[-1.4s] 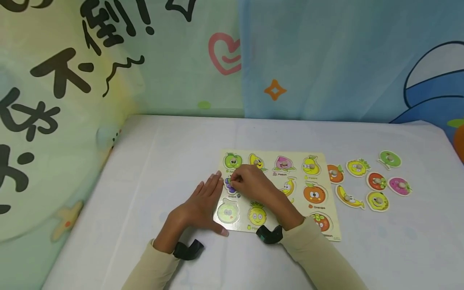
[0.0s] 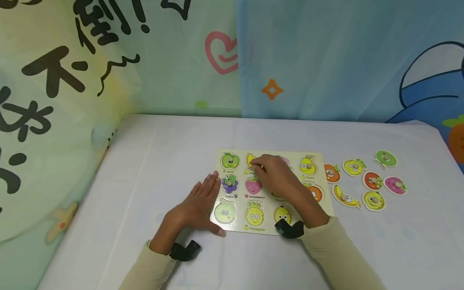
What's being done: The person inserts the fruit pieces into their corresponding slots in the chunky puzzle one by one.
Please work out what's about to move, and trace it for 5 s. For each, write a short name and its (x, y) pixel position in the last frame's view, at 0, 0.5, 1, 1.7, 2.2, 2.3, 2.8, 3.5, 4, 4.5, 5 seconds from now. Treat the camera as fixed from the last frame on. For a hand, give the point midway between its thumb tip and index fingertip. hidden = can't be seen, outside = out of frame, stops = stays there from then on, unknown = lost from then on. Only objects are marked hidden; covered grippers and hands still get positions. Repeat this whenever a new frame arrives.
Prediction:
pink strawberry puzzle piece: (395, 185) (395, 185) (395, 185) (395, 185) (395, 185) (395, 185) (399, 186) (368, 167) (322, 160) (272, 169) (254, 184)
right hand: (260, 165) (283, 168) (321, 165) (403, 165) (407, 180) (403, 181) (408, 185) (375, 164) (329, 157) (280, 168) (264, 181)

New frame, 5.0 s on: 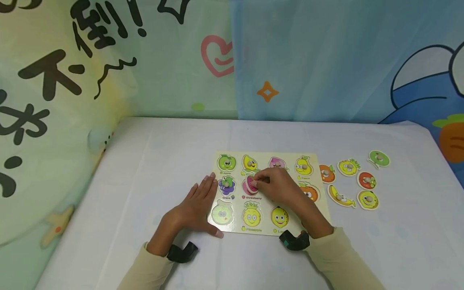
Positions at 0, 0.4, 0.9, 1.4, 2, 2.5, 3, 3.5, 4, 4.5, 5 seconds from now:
yellow banana puzzle piece: (341, 197) (341, 197) (341, 197) (341, 197) (341, 197) (341, 197) (341, 197) (338, 196) (333, 190) (308, 187) (284, 188)
right hand: (261, 182) (259, 184) (258, 184) (258, 183) (272, 178) (304, 178) (338, 186) (342, 196) (340, 190) (317, 185) (294, 186)

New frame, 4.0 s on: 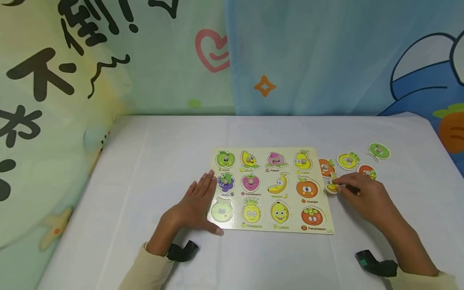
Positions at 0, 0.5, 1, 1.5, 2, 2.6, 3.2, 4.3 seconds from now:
yellow banana puzzle piece: (333, 185) (307, 183) (283, 184) stops
right hand: (340, 185) (317, 180) (294, 181) (289, 185) (288, 185) (287, 184) (288, 183) (336, 161)

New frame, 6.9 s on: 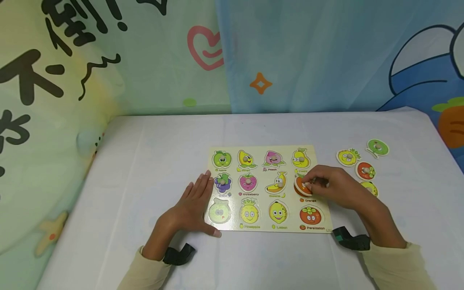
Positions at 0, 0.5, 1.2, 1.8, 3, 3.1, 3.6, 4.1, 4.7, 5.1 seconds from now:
green melon puzzle piece: (378, 147) (378, 147) (378, 147) (378, 147) (378, 147) (378, 147) (378, 148) (373, 153) (360, 158) (341, 155)
right hand: (311, 183) (311, 184) (312, 183) (312, 184) (390, 150) (392, 148) (383, 148) (378, 152) (366, 154) (348, 152)

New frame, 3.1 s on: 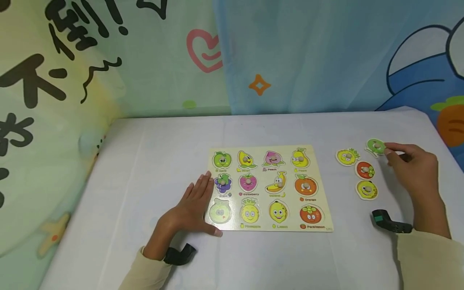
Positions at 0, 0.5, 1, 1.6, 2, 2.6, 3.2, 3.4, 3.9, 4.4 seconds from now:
green melon puzzle piece: (376, 147) (376, 147) (372, 151) (358, 156) (340, 153) (273, 180) (224, 209) stops
right hand: (390, 147) (382, 147) (376, 151) (365, 153) (347, 151) (281, 177) (234, 204) (232, 206) stops

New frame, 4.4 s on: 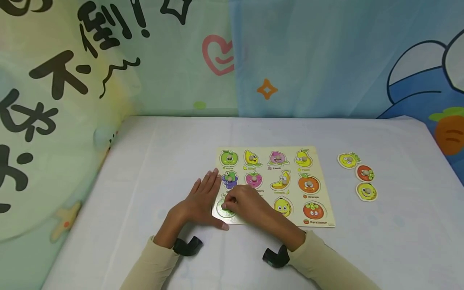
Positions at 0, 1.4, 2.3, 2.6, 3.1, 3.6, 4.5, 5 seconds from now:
yellow pineapple puzzle piece: (348, 160) (348, 160) (348, 160) (348, 161) (344, 160) (332, 162) (284, 184) (268, 196)
right hand: (234, 203) (296, 158) (358, 153) (354, 157) (351, 157) (340, 160) (292, 182) (276, 194)

